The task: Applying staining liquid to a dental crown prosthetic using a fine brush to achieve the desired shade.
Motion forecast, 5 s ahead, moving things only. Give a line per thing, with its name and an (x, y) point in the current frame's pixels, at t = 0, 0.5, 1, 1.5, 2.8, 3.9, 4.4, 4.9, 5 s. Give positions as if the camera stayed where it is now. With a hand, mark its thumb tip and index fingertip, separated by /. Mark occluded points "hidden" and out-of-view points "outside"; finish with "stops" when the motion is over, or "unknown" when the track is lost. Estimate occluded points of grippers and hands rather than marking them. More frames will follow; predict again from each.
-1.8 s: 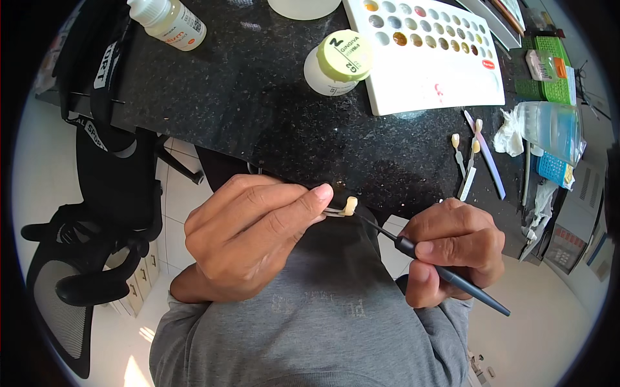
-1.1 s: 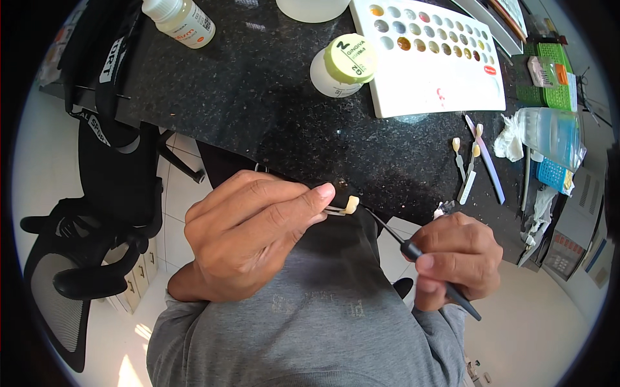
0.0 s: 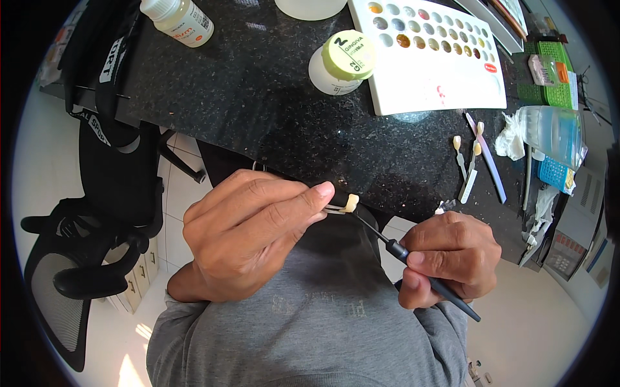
right hand: (387, 264)/(414, 258) (406, 262)/(420, 254) (407, 260)/(422, 254) (403, 259)/(425, 253) (398, 256)/(420, 253) (398, 258)/(420, 256) (398, 261)/(419, 259) (403, 265)/(421, 258) (398, 261)/(420, 259)

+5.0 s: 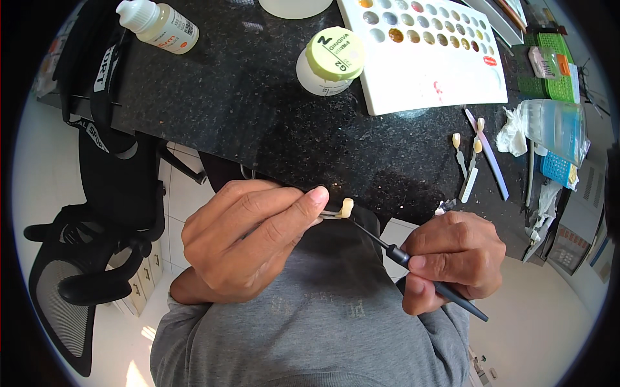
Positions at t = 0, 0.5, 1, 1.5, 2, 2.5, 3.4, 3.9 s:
black fine-tipped brush: (419, 271) (418, 270) (418, 266) (418, 265) (474, 244) (555, 196) (410, 266) (408, 265)
ivory dental crown on metal tweezers: (346, 208) (345, 208) (344, 208) (344, 209) (342, 205) (326, 194) (331, 190) (329, 187)
right hand: (396, 263)/(418, 262) (394, 260)/(417, 261) (392, 259)/(415, 258) (391, 261)/(415, 257) (450, 257)/(472, 230) (552, 187)/(544, 145) (376, 252)/(406, 249) (375, 242)/(399, 241)

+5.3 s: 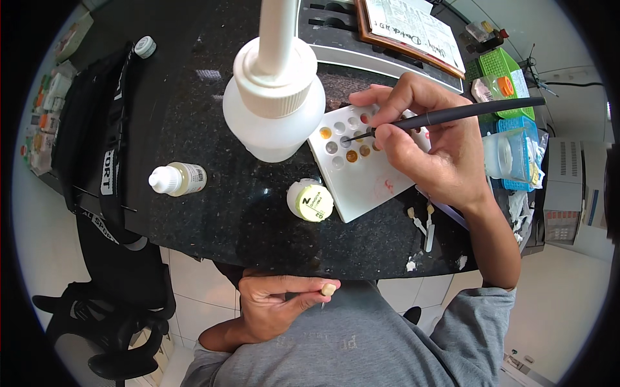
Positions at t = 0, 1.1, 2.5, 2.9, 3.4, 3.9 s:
black fine-tipped brush: (446, 115) (439, 112) (401, 308) stops
ivory dental crown on metal tweezers: (328, 289) (327, 293) (329, 275) stops
left hand: (325, 295)/(326, 283) (324, 298)/(325, 285) (328, 287)/(322, 271) stops
right hand: (392, 132)/(384, 131) (386, 135)/(381, 134) (374, 302)/(392, 298) stops

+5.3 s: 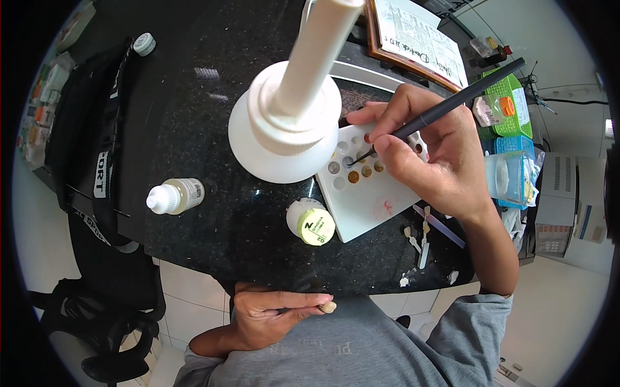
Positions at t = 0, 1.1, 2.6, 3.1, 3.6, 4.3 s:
black fine-tipped brush: (438, 110) (402, 321) (391, 323) stops
ivory dental crown on metal tweezers: (327, 307) (324, 286) stops
left hand: (322, 311)/(324, 295) (322, 298)/(316, 287) stops
right hand: (387, 143)/(386, 144) (382, 325)/(400, 313) (370, 319)/(388, 317) (365, 322)/(382, 318) stops

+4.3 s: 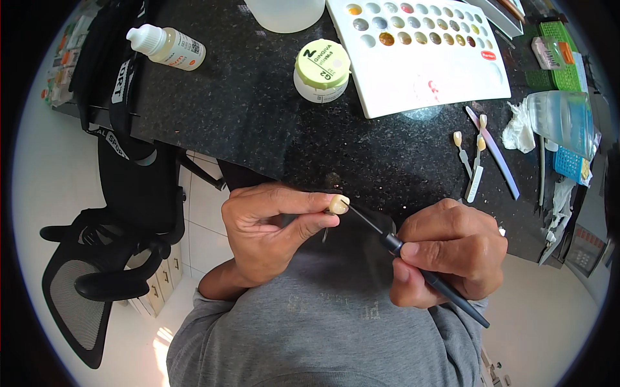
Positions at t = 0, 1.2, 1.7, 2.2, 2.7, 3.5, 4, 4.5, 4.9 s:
black fine-tipped brush: (416, 263) (429, 268) (428, 266) (428, 269) (422, 270) (425, 266) (501, 229) (448, 265) (432, 273)
ivory dental crown on metal tweezers: (338, 204) (343, 205) (343, 206) (344, 206) (341, 206) (335, 207) (340, 205) (356, 211) (351, 213)
right hand: (387, 253)/(411, 249) (394, 257)/(419, 256) (393, 256)/(419, 255) (393, 259)/(419, 258) (390, 254)/(411, 257) (390, 252)/(413, 251) (484, 242)/(506, 192) (418, 246)/(431, 236) (398, 255)/(421, 252)

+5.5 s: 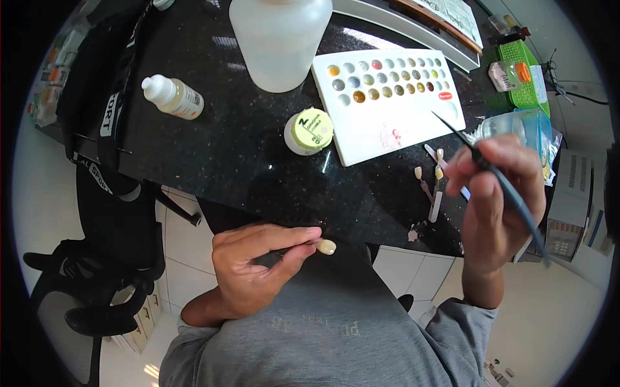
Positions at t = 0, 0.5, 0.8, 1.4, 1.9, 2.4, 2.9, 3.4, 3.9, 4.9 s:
black fine-tipped brush: (499, 176) (460, 52) (459, 66) (455, 69) (428, 274) (394, 279) (393, 279) (388, 279) (386, 278) (480, 258)
ivory dental crown on metal tweezers: (325, 247) (311, 253) (311, 256) (309, 258) (316, 237) (317, 236) (316, 237) (318, 239) (311, 243) (297, 250)
left hand: (308, 245)/(313, 229) (292, 242)/(294, 231) (296, 245)/(295, 232) (298, 251)/(294, 231) (297, 233)/(297, 217) stops
right hand: (484, 181)/(480, 141) (406, 65)/(403, 63) (401, 78)/(397, 73) (400, 82)/(396, 79) (407, 281)/(420, 256) (361, 270)/(380, 264) (360, 271)/(379, 265) (359, 276)/(377, 263) (350, 276)/(371, 262) (459, 216)/(470, 202)

